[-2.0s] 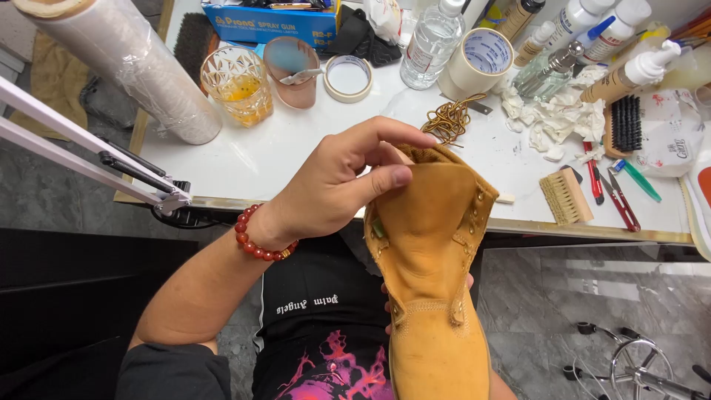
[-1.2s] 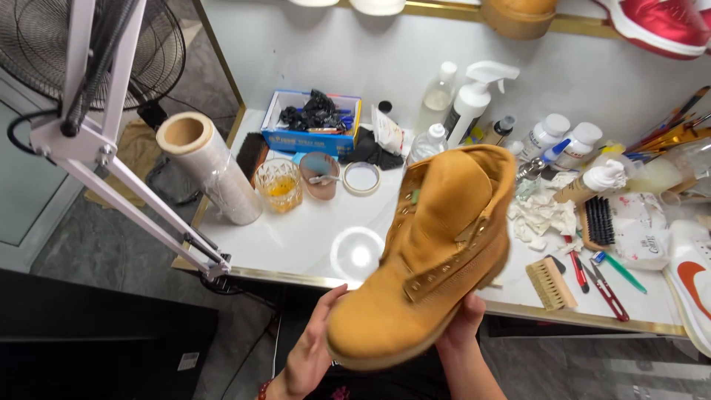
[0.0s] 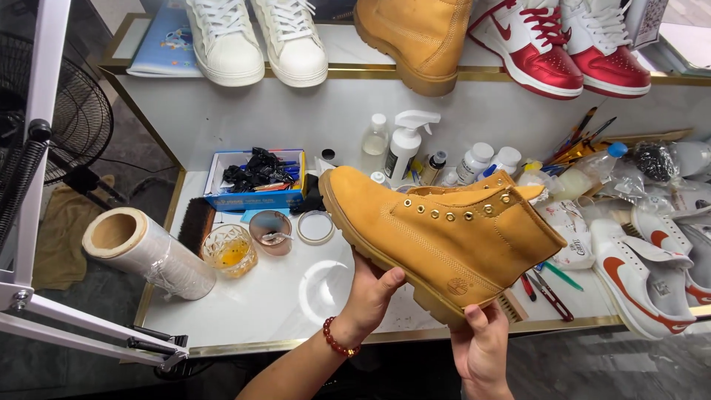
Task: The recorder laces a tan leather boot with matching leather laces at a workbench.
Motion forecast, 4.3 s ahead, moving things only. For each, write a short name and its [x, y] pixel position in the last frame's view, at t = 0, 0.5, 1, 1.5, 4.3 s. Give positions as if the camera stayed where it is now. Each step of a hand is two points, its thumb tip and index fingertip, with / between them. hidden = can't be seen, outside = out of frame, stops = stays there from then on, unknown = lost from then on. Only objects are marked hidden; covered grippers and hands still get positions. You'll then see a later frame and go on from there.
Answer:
tan leather boot: [444, 242] [422, 275] [276, 369] [329, 366] [356, 350]
tan boot lace: [410, 267] [410, 267] [410, 267] [403, 263] [406, 232]
tan boot lace: [410, 267] [410, 267] [410, 267] [403, 263] [389, 222]
left hand: [402, 272]/[384, 228] [366, 292]/[366, 259] outside/[238, 365] [269, 323]/[325, 304] [335, 180]/[343, 186]
right hand: [475, 306]/[470, 278] [424, 367]/[452, 316] [405, 330]/[404, 307] [413, 262]/[412, 254] unknown

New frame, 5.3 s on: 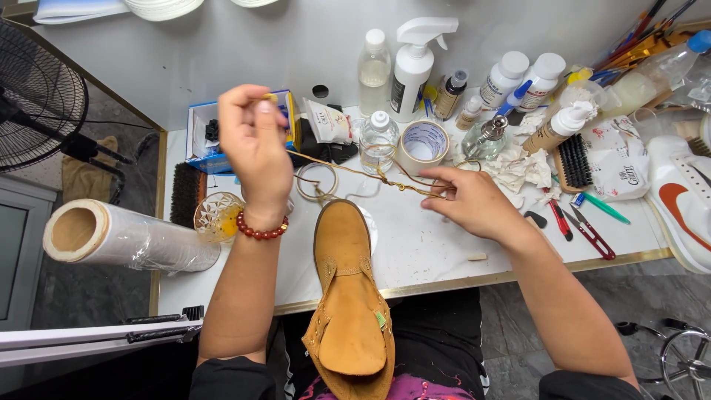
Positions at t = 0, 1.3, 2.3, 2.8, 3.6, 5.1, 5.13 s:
tan boot lace: [389, 181] [425, 168] [403, 176] [390, 187] [381, 182] [416, 218] [397, 218]
tan boot lace: [380, 178] [412, 177] [399, 202] [389, 217] [427, 203] [472, 182] [469, 183]
left hand: [269, 103]/[269, 98] [361, 148]/[366, 148] [403, 188]/[407, 179] [384, 195]/[387, 186] [166, 172]/[171, 188] unknown
right hand: [422, 207]/[416, 174] [474, 163]/[470, 156] [454, 160]/[440, 146] [393, 194]/[392, 187] [437, 191]/[432, 184] [520, 62]/[505, 73] [516, 57]/[499, 70]

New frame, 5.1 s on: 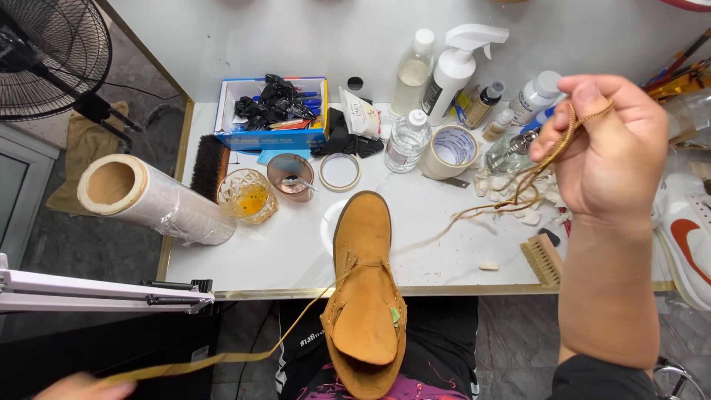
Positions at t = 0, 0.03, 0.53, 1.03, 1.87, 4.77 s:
tan boot lace: [450, 226] [446, 225] [475, 197] [424, 166] [359, 221] [581, 256]
tan boot lace: [513, 198] [511, 199] [457, 227] [395, 191] [394, 192] [429, 227]
right hand: [584, 88]/[566, 96] [584, 82]/[563, 92] [543, 63]/[505, 74] [613, 19]/[571, 39] [496, 84]/[472, 96] [703, 261]/[682, 248]

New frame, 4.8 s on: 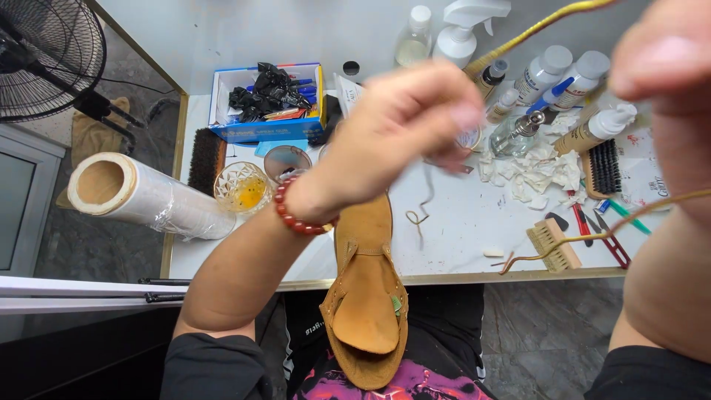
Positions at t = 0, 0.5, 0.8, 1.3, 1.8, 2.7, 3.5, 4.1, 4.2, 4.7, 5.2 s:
tan boot lace: [578, 239] [478, 223] [445, 242] [413, 209] [343, 291] [400, 284] [386, 289] [386, 282] [386, 285] [379, 262] [390, 233]
tan boot lace: [422, 209] [380, 130] stops
left hand: [465, 118]/[475, 115] [270, 222]/[269, 228] [217, 253]/[242, 274] [357, 274]/[372, 296] [53, 369]/[99, 379] [339, 255]/[345, 235] [378, 250]/[376, 249] [382, 241]/[386, 236] [383, 241]/[380, 238] [366, 261]/[364, 255] [297, 184]/[309, 185]

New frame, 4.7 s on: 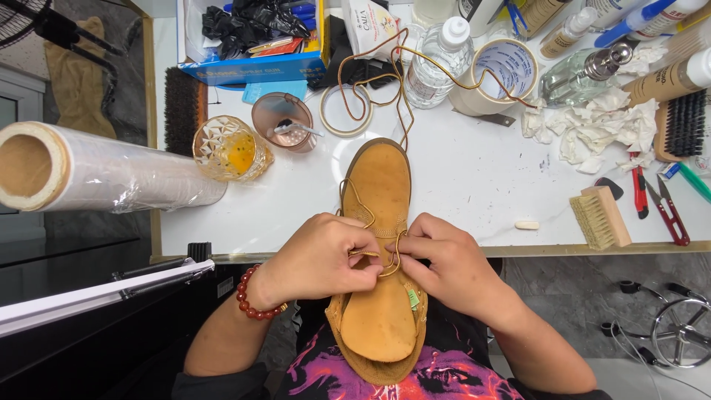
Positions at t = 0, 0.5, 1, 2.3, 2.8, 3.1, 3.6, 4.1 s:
tan boot lace: [392, 267] [410, 259] [372, 230] [339, 211] stops
left hand: [377, 272]/[374, 262] [288, 197]/[303, 189] [312, 205]/[312, 203] [288, 235]/[298, 229] [298, 227]/[300, 225] [336, 233]/[333, 232] [346, 237]/[336, 236] [346, 240]/[342, 235]
right hand: [400, 260]/[394, 244] outside [444, 255]/[432, 250] [385, 246]/[382, 243] stops

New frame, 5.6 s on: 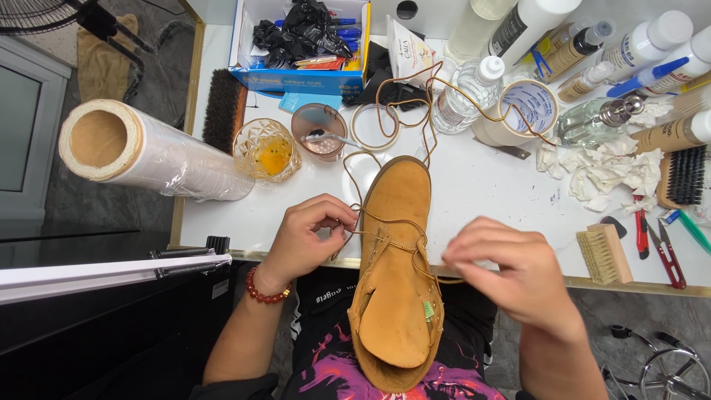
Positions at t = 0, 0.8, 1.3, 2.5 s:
tan boot lace: [389, 222] [399, 226] [413, 239] [405, 249]
left hand: [344, 228]/[351, 221] [320, 228]/[326, 218] [400, 244]/[406, 234] [412, 257]/[416, 246]
right hand: [458, 273]/[454, 269] [476, 263]/[472, 263] [422, 250]/[417, 247] [422, 254]/[414, 240]

